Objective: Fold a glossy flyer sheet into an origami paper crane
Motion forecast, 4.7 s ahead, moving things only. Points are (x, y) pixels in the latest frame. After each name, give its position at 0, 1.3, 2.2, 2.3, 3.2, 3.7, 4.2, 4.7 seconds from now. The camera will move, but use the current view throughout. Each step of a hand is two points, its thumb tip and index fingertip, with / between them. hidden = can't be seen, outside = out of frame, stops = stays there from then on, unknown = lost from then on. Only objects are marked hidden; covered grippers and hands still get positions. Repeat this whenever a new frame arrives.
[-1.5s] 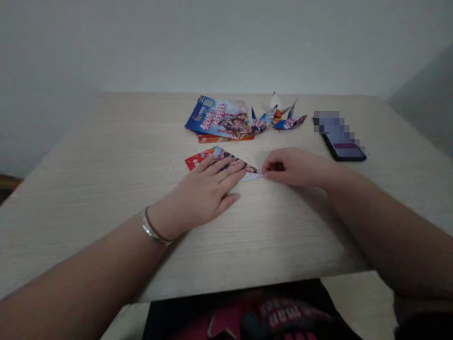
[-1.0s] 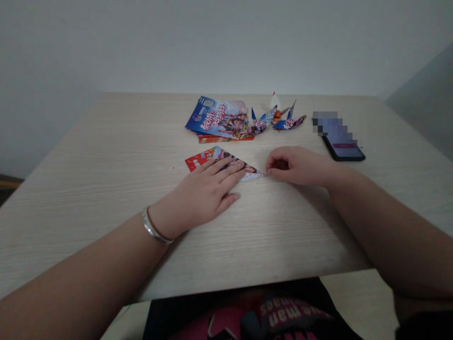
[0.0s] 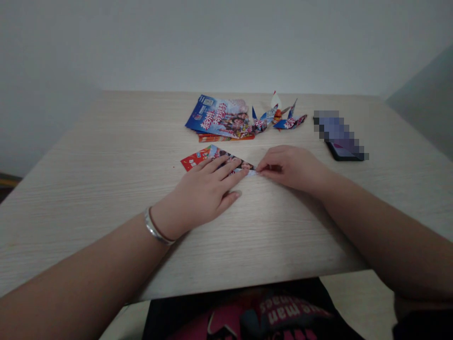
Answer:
right hand: (261, 172)/(256, 174) (270, 168)/(262, 171) (272, 172)/(272, 175) (265, 166)/(270, 173) (270, 172)/(265, 173) (257, 172)/(261, 169) (258, 172)/(259, 169) (261, 173)/(254, 176)

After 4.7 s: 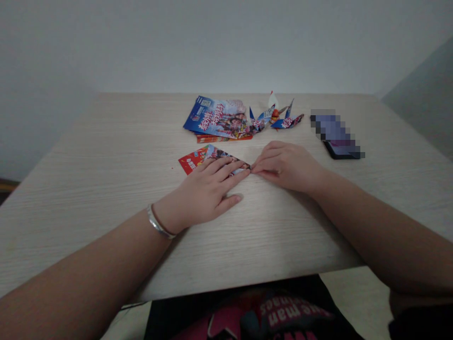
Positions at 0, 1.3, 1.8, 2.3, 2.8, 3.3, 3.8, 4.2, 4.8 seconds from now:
red and blue glossy flyer sheet: (215, 163) (225, 164) (230, 164) (234, 162) (231, 160) (227, 158) (227, 158) (227, 158) (224, 158)
left hand: (243, 199)/(248, 172) (241, 202)/(241, 178) (228, 198)/(227, 199) (225, 192)/(222, 195) (237, 191)/(245, 174) (239, 193)/(240, 175) (239, 193)/(244, 174) (239, 191)/(244, 175) (229, 175)/(235, 168)

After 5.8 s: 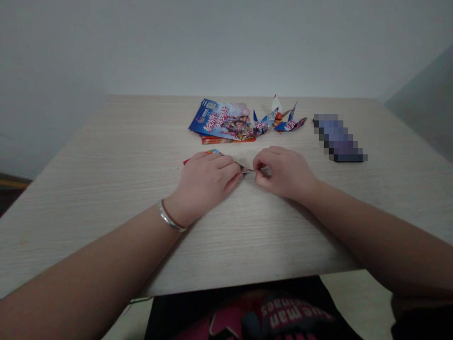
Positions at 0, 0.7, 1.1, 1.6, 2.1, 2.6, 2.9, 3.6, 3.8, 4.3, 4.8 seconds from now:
red and blue glossy flyer sheet: (221, 167) (215, 166) (216, 165) (229, 160) (238, 161) (237, 161) (235, 162) (235, 163) (236, 168) (235, 169) (237, 176)
left hand: (241, 173)/(233, 177) (233, 171)/(233, 172) (238, 175)/(233, 177) (222, 168)/(222, 172) (212, 167)/(211, 169) (235, 178)/(241, 163) (233, 173)/(238, 165) (226, 167)/(230, 156) (227, 171)/(222, 166) (223, 168)/(225, 159) (224, 161)/(222, 163)
right hand: (260, 171)/(256, 172) (254, 171)/(253, 174) (250, 175)/(249, 180) (271, 166)/(273, 169) (280, 164)/(285, 161) (265, 163)/(265, 164) (264, 162)/(265, 152) (271, 158)/(263, 153) (259, 168)/(252, 158) (262, 166)/(251, 162) (252, 178)/(244, 161)

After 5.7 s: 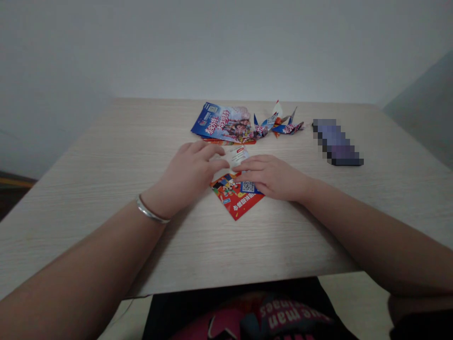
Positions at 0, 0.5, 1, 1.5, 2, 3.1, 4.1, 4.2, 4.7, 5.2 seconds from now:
red and blue glossy flyer sheet: (236, 177) (234, 177) (235, 178) (236, 178) (237, 176) (237, 165) (235, 164) (235, 168) (230, 168) (228, 166)
left hand: (214, 168)/(223, 165) (231, 188)/(229, 174) (230, 199)/(229, 171) (229, 199)/(234, 169) (224, 213)/(233, 171) (220, 170)/(220, 162) (208, 169)/(218, 165) (214, 175)/(224, 171) (217, 185)/(234, 182) (225, 196)/(232, 190)
right hand: (248, 183)/(233, 183) (246, 195)/(236, 177) (247, 194)/(238, 176) (253, 180)/(248, 180) (267, 174)/(255, 170) (257, 169)/(258, 170) (262, 178)/(261, 175) (261, 183)/(260, 182) (256, 181)/(253, 181) (254, 184)/(253, 184)

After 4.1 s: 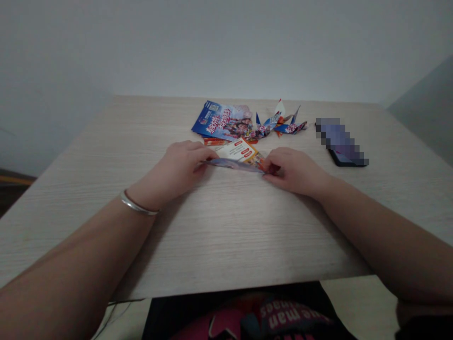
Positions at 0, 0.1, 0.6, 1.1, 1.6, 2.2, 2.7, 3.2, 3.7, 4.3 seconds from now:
red and blue glossy flyer sheet: (237, 161) (237, 165) (231, 166) (230, 163) (228, 165) (225, 162) stops
left hand: (209, 167)/(219, 163) (215, 173)/(226, 168) (218, 183)/(236, 180) (226, 194)/(233, 189) (224, 173)/(219, 176) (223, 185)/(233, 177) (221, 183)/(232, 173) (222, 184)/(232, 174) (219, 181)/(228, 172) (234, 187)/(236, 170)
right hand: (266, 177)/(264, 174) (264, 181)/(263, 180) (259, 179)/(255, 179) (257, 182)/(255, 182) (250, 175)/(246, 171) (248, 175)/(242, 172) (247, 174)/(244, 172) (248, 173)/(243, 171) (249, 171)/(244, 171) (260, 170)/(253, 173)

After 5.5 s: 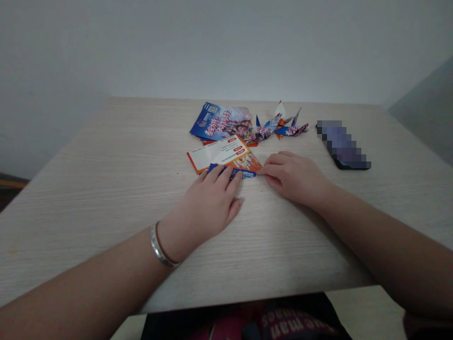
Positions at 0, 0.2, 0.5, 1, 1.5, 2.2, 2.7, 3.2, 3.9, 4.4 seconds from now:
right hand: (267, 175)/(257, 175) (266, 175)/(258, 175) (266, 175)/(258, 176) (273, 175)/(264, 178) (276, 176)/(269, 180) (268, 176)/(259, 174) (269, 172)/(256, 173) (259, 175)/(261, 177) (265, 180)/(260, 177) (259, 181)/(253, 181)

